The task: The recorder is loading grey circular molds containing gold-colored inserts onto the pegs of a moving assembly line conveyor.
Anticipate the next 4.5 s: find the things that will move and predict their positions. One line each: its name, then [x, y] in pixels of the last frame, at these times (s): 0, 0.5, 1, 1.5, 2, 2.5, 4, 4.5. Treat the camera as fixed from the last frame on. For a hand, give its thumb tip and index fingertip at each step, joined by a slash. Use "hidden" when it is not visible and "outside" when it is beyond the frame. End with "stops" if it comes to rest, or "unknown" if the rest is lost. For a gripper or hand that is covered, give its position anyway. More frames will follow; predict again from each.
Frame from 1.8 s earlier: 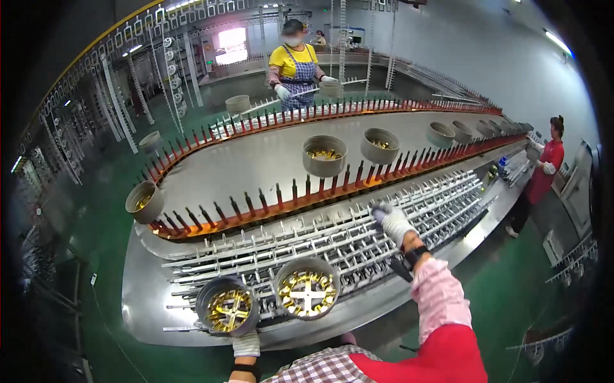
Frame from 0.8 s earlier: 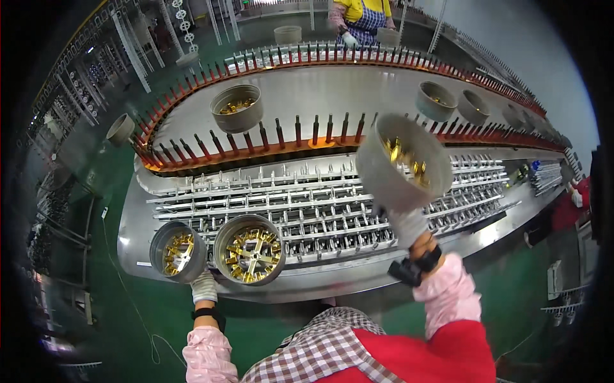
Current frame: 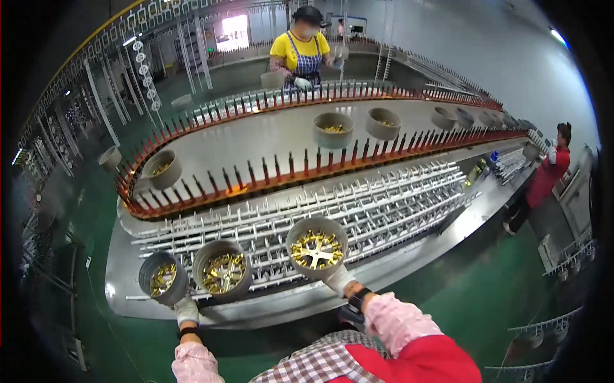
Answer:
grey round mold with gold inserts: [223, 271] [204, 288] [209, 281] [210, 274] [206, 275] [211, 272] [199, 278] [198, 277]
grey round mold with gold inserts: [318, 248] [288, 276] [280, 281] [287, 259] [285, 255] [287, 255] [255, 270] [249, 276]
grey round mold with gold inserts: [383, 124] [363, 124] [368, 94] [416, 205] [411, 202] [401, 216] [355, 237] [342, 247]
blue-grey round mold with gold inserts: [464, 119] [464, 119] [464, 119] [464, 119] [464, 119] [464, 119] [436, 198] [430, 209]
long white pegged rack: [278, 281] [331, 278] [323, 276] [336, 266] [331, 266] [329, 268] [296, 279] [285, 281]
left hand: [188, 301]/[188, 301] [229, 309]/[220, 309] [310, 297]/[304, 291] [309, 278]/[304, 271] [307, 273]/[305, 266] [309, 275]/[303, 267] [291, 291]/[287, 289] [288, 295]/[285, 296]
right hand: [318, 268]/[312, 262] [353, 155]/[354, 148] [347, 131]/[344, 133] [382, 241]/[379, 229] [370, 232]/[366, 216] [369, 253]/[364, 243] [422, 223]/[418, 215] [424, 234]/[418, 226]

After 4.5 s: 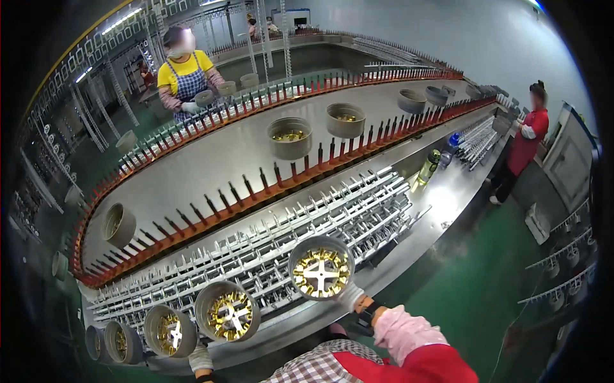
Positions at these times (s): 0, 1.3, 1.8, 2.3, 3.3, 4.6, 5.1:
grey round mold with gold inserts: [122, 342] [121, 342] [113, 333] [121, 336] hidden hidden hidden
grey round mold with gold inserts: [170, 331] [161, 337] [149, 332] [175, 320] outside hidden hidden
grey round mold with gold inserts: [227, 311] [214, 324] [196, 316] [234, 299] outside hidden hidden
blue-grey round mold with gold inserts: [321, 268] [307, 284] [281, 276] [325, 267] hidden hidden hidden
grey round mold with gold inserts: [345, 121] [413, 204] [391, 219] [398, 230] hidden hidden hidden
long white pegged rack: [200, 335] [192, 342] [177, 333] [216, 323] hidden hidden hidden
left hand: [202, 349]/[201, 349] [202, 350]/[200, 349] [189, 344]/[185, 342] [205, 341]/[206, 335] unknown
right hand: [328, 290]/[319, 279] [403, 236]/[400, 231] [375, 236]/[375, 227] [376, 261]/[379, 262] [310, 362]/[303, 361] outside outside

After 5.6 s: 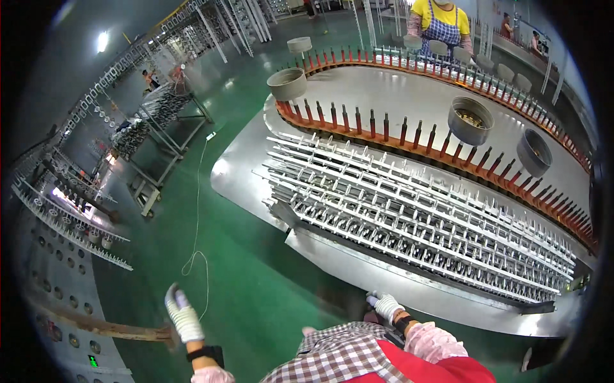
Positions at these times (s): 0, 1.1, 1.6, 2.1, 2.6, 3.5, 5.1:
blue-grey round mold with gold inserts: [534, 151] [534, 151] [534, 151] [534, 151] [534, 151] [534, 151] [290, 191]
long white pegged rack: hidden hidden [402, 244] [396, 259] [380, 250] [374, 246] [365, 249]
left hand: [180, 293]/[176, 286] [246, 189]/[250, 183] [226, 191]/[232, 186] [235, 200]/[234, 199] [264, 202]/[267, 198] [297, 137]/[304, 129] [294, 210]/[300, 198]
right hand: [370, 300]/[369, 297] [417, 283]/[415, 277] [432, 239]/[432, 231] [422, 262]/[413, 250] [409, 252]/[400, 249] [429, 276]/[420, 274] [357, 216]/[366, 218]

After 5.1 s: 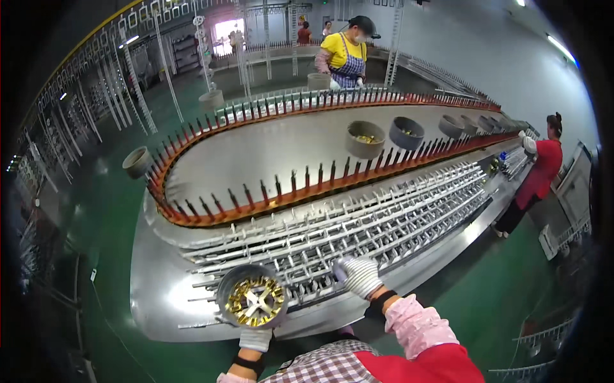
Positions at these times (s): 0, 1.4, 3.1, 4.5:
blue-grey round mold with gold inserts: [252, 298] [282, 286] [306, 275] [374, 281]
blue-grey round mold with gold inserts: [407, 133] [372, 236] [290, 305] [309, 283]
grey round mold with gold inserts: [467, 125] [467, 125] [412, 107] [419, 238]
long white pegged rack: [350, 290] [346, 291] [355, 292] [400, 266]
left hand: [273, 311]/[267, 297] [261, 320]/[255, 313] [249, 334]/[247, 335] [259, 313]/[250, 315]
right hand: [338, 272]/[342, 268] [354, 262]/[352, 249] [405, 129]/[402, 125] [425, 244]/[418, 245]

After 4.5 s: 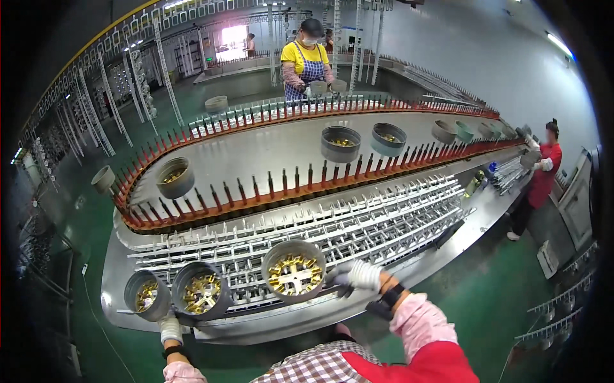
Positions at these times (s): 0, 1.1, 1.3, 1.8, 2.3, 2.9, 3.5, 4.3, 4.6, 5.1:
blue-grey round mold with gold inserts: [148, 295] [147, 295] [146, 295] [150, 289] [147, 295] [154, 286] [152, 293] [147, 288] [157, 286] [167, 279]
blue-grey round mold with gold inserts: [201, 291] [191, 295] [190, 293] [196, 286] [186, 297] [187, 292] [188, 291] [182, 294] [189, 295] [194, 289]
grey round mold with gold inserts: [295, 271] [275, 280] [281, 274] [289, 267] [258, 287] [243, 294] [257, 281] [240, 291] [239, 298] [234, 298]
blue-grey round mold with gold inserts: [388, 140] [413, 192] [397, 230] [380, 244] [335, 265] [320, 276] [332, 260] [310, 276] [310, 285] [303, 289]
green round mold with gold inserts: [462, 132] [462, 132] [462, 132] [462, 132] [462, 132] [460, 114] [427, 221] [364, 263] [358, 280] [353, 289]
green round mold with gold inserts: hidden hidden hidden [479, 131] [479, 131] [479, 131] [479, 131] [479, 131] [440, 135] [456, 118]
long white pegged rack: [321, 292] [323, 291] [323, 288] [318, 286] [288, 301] [275, 302] [283, 298] [266, 301] [267, 309] [262, 310]
left hand: [171, 309]/[169, 309] [292, 303]/[287, 295] [293, 294]/[289, 285] [296, 289]/[290, 282] [281, 308]/[278, 308] [276, 314]/[274, 317] [280, 307]/[279, 308] [269, 313]/[269, 315] [282, 312]/[274, 311] [281, 312]/[273, 313]
right hand: [336, 276]/[331, 275] [381, 241]/[377, 236] [361, 267]/[357, 260] [355, 276]/[350, 269] [410, 167]/[410, 163] [415, 140]/[410, 137] [407, 256]/[401, 250] [439, 196]/[434, 191] [421, 160]/[422, 158] [437, 140]/[434, 137]

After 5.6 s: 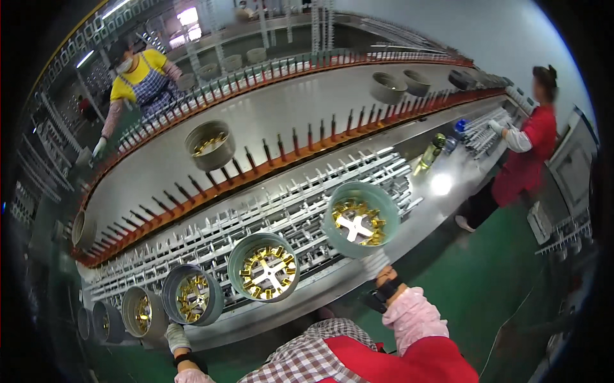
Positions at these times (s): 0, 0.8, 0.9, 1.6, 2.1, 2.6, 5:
blue-grey round mold with gold inserts: [85, 324] [88, 320] [86, 330] [90, 330] [86, 331] [84, 338] hidden
grey round mold with gold inserts: [144, 313] [149, 309] [144, 316] [161, 302] [151, 308] [147, 322] hidden
blue-grey round mold with gold inserts: [193, 296] [198, 292] [192, 298] [220, 275] [216, 284] [214, 305] hidden
green round mold with gold inserts: [264, 267] [269, 266] [262, 269] [275, 262] [279, 297] [291, 330] hidden
green round mold with gold inserts: [361, 219] [367, 222] [358, 221] [311, 284] outside outside hidden
long white pegged rack: [170, 319] [174, 314] [169, 321] [209, 313] [197, 315] [187, 328] hidden
left hand: [176, 328]/[177, 329] [181, 325]/[181, 326] [179, 326]/[180, 327] [183, 330]/[178, 328] [168, 319]/[176, 307] [172, 328]/[177, 314] unknown
right hand: [344, 240]/[339, 230] [364, 235]/[363, 226] [359, 240]/[357, 231] [374, 230]/[375, 234] [399, 233]/[398, 228] [419, 268]/[417, 259] [254, 366]/[250, 367]

